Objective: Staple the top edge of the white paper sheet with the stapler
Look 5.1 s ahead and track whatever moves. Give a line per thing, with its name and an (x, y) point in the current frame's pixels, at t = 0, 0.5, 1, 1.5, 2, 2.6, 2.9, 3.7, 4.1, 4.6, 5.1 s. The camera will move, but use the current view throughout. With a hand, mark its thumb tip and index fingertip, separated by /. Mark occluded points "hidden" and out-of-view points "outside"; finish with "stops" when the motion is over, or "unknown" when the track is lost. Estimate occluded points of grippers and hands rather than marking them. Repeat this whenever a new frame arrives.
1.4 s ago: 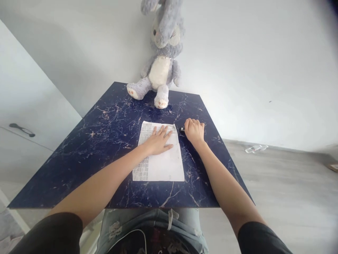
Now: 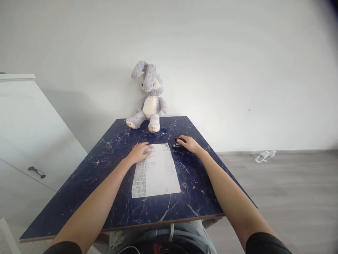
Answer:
white paper sheet: (156, 171) (159, 172) (163, 163) (173, 168) (184, 174) (183, 174) (183, 173) (178, 175) (171, 177) (149, 182) (134, 181)
black stapler: (180, 143) (167, 141) (168, 143) (180, 149) (187, 153) (182, 157) (182, 157) (178, 158) (172, 160) (151, 163) (136, 163)
left hand: (150, 151)/(152, 147) (153, 150)/(154, 145) (144, 139)/(138, 147) (150, 148)/(139, 152) (148, 148)/(138, 151) (148, 148)/(137, 151) (148, 146)/(138, 151) (148, 145)/(139, 151) (136, 139)/(129, 147) (79, 142)/(89, 150) (81, 143)/(89, 150)
right hand: (178, 141)/(179, 141) (166, 144)/(170, 142) (170, 149)/(169, 143) (181, 155)/(180, 150) (181, 154)/(186, 153) (180, 152)/(188, 153) (179, 152)/(187, 153) (173, 154)/(184, 152) (167, 156)/(179, 155) (144, 160)/(155, 160) (147, 133)/(154, 141)

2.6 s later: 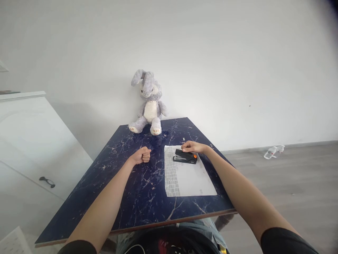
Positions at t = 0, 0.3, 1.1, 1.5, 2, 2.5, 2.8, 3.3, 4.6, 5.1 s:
white paper sheet: (187, 172) (187, 172) (183, 174) (175, 177) (154, 183) (140, 183) stops
black stapler: (185, 157) (185, 156) (181, 158) (176, 161) (155, 164) (141, 165) stops
left hand: (151, 150)/(141, 154) (151, 148)/(142, 154) (151, 147)/(142, 153) (139, 142)/(132, 150) (86, 148)/(96, 156) (88, 149)/(96, 156) (88, 147)/(97, 155) (92, 145)/(99, 155) (104, 144)/(106, 153) (105, 143)/(106, 153)
right hand: (183, 151)/(190, 151) (181, 151)/(190, 153) (176, 154)/(187, 151) (170, 156)/(182, 155) (148, 161)/(159, 161) (149, 135)/(157, 143) (181, 138)/(184, 136) (157, 141)/(156, 140) (139, 160)/(133, 158) (139, 159)/(134, 157)

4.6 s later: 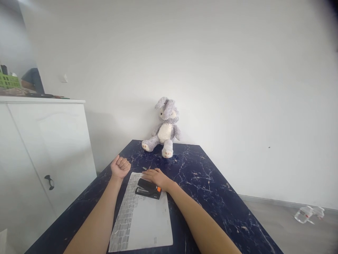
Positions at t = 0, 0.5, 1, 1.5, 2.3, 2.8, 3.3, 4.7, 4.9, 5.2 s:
white paper sheet: (144, 212) (144, 212) (143, 207) (164, 207) (166, 207) stops
black stapler: (148, 189) (148, 189) (146, 187) (170, 189) (176, 185) stops
left hand: (120, 155)/(118, 165) (121, 154)/(119, 165) (123, 154)/(120, 165) (137, 159)/(129, 168) (162, 173)/(156, 184) (160, 171)/(161, 177) (161, 170)/(161, 176) (163, 170)/(164, 177) (163, 170)/(164, 177) (159, 170)/(162, 175)
right hand: (148, 181)/(141, 178) (148, 180)/(143, 176) (151, 199)/(141, 177) (176, 196)/(165, 183) (180, 192)/(175, 184) (189, 187)/(178, 181) (191, 188)/(178, 180) (191, 187)/(179, 180) (190, 187)/(178, 180) (190, 187)/(177, 179)

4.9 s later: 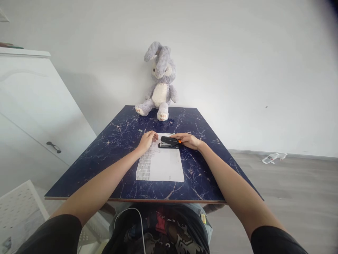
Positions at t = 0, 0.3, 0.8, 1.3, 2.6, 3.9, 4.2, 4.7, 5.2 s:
left hand: (156, 131)/(157, 137) (153, 131)/(156, 135) (150, 130)/(153, 134) (149, 128)/(152, 131) (158, 134)/(158, 134) (159, 131)/(158, 129) (163, 135)/(163, 133) (164, 136)/(163, 133) (160, 131)/(158, 130)
right hand: (181, 142)/(171, 138) (181, 143)/(170, 137) (180, 142)/(169, 137) (169, 143)/(166, 138) (171, 139)/(163, 139) (168, 138)/(167, 132) (166, 140)/(165, 134) (167, 140)/(164, 137) (171, 136)/(169, 135)

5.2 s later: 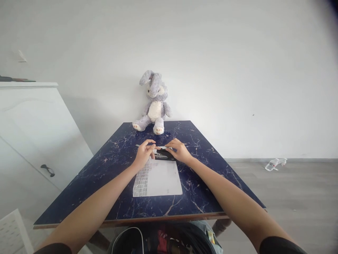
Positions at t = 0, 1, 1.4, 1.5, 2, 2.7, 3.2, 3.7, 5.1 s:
small strip of staples: (137, 145) (138, 147) (141, 144) (144, 142) (152, 149) hidden hidden hidden hidden
left hand: (156, 145)/(155, 144) (137, 148)/(139, 145) (139, 144)/(142, 144) (143, 143)/(145, 142) (152, 148)/(153, 149) (147, 142)/(150, 142) (150, 146)/(150, 147) (155, 156)/(155, 155) (149, 157)/(151, 154)
right hand: (167, 149)/(165, 147) (187, 143)/(185, 144) (187, 144)/(185, 144) (187, 144)/(185, 144) (187, 141)/(185, 141) (176, 148)/(174, 150) (175, 150)/(173, 151) (176, 150)/(173, 151) (174, 157)/(170, 153)

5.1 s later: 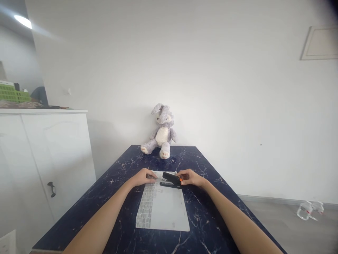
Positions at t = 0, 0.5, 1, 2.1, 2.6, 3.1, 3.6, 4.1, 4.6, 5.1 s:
black stapler: (172, 181) (172, 180) (172, 180) (172, 181) (189, 172) (187, 176) (188, 177) (186, 177) stops
left hand: (156, 181)/(158, 179) (156, 180)/(156, 179) (158, 180)/(157, 181) (163, 177)/(165, 175) (162, 180)/(163, 172) (172, 187)/(175, 181) (178, 198)/(183, 189) (181, 199)/(184, 189) (181, 198)/(183, 189) (180, 195)/(184, 187)
right hand: (181, 184)/(177, 179) (184, 187)/(178, 179) (183, 187)/(179, 181) (175, 187)/(172, 176) (190, 174)/(190, 171) (188, 180)/(187, 176) (182, 176)/(185, 177) (182, 168)/(184, 176) stops

